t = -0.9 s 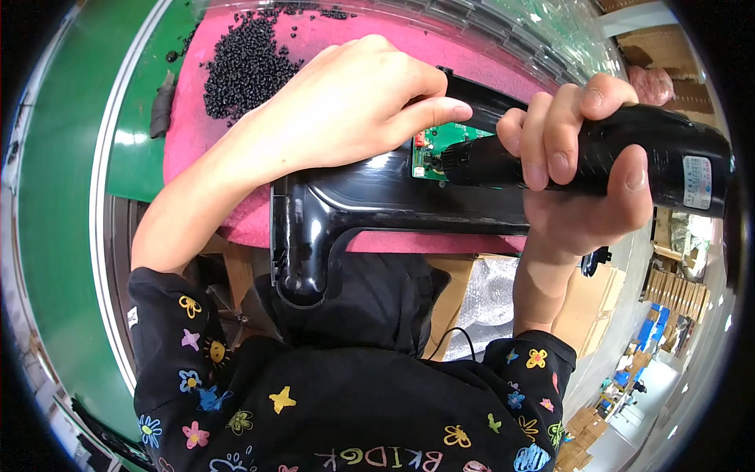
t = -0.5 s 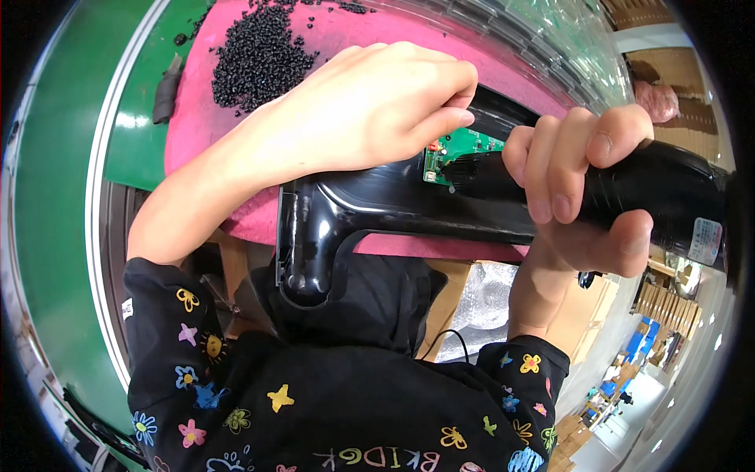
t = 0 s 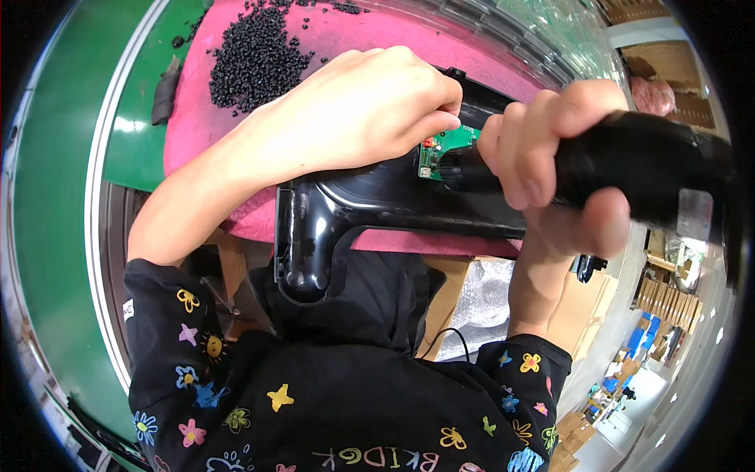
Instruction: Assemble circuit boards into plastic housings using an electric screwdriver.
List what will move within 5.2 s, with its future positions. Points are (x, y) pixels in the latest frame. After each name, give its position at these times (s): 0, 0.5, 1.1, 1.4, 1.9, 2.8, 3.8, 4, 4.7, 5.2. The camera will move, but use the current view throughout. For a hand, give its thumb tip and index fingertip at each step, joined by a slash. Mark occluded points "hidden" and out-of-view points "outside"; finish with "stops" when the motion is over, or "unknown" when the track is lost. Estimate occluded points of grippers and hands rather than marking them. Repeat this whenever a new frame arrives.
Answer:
black electric screwdriver: (584, 168) (589, 188) (600, 213) (604, 230) (621, 206) (590, 174) (599, 225) (595, 217) (613, 195) (615, 186)
left hand: (439, 122)/(432, 107) (423, 150)/(426, 133) (445, 166)/(446, 147) (455, 183)/(454, 160) (437, 175)/(458, 136) (422, 173)/(443, 145) (462, 180)/(460, 161) (448, 178)/(455, 155) (408, 168)/(442, 133) (414, 164)/(439, 130)
right hand: (626, 236)/(551, 100) (629, 238)/(563, 117) (703, 315)/(706, 220) (687, 337)/(703, 248) (680, 238)/(662, 170) (648, 164)/(607, 120) (686, 321)/(695, 248) (681, 332)/(696, 253) (665, 241)/(642, 162) (661, 230)/(629, 148)

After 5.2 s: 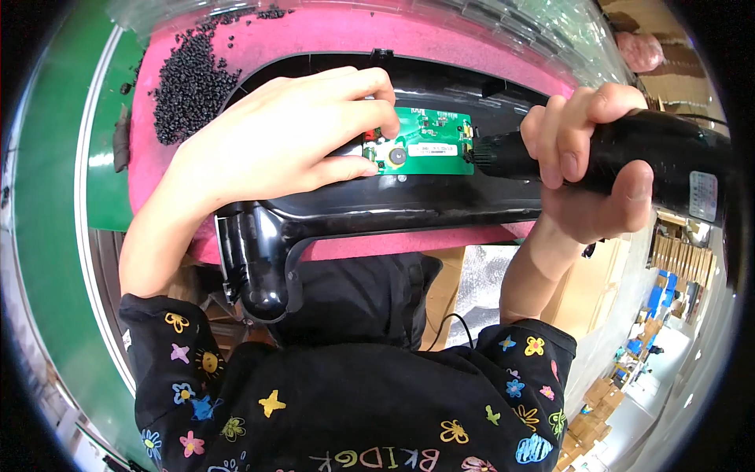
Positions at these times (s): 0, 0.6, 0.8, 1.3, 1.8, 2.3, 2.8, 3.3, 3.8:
black electric screwdriver: (590, 157) (544, 53) stops
black plastic housing with green circuit board: (439, 183) (439, 183) (439, 183) (439, 183) (439, 183) (439, 183) (439, 183) (456, 170) hidden
left hand: (360, 166)/(380, 126) (337, 93)/(350, 51) (325, 74)/(336, 40) (319, 94)/(316, 76) (328, 91)/(329, 69) (326, 88)/(332, 60) (312, 79)/(310, 57) (304, 124)/(303, 103) (65, 273)/(42, 248)

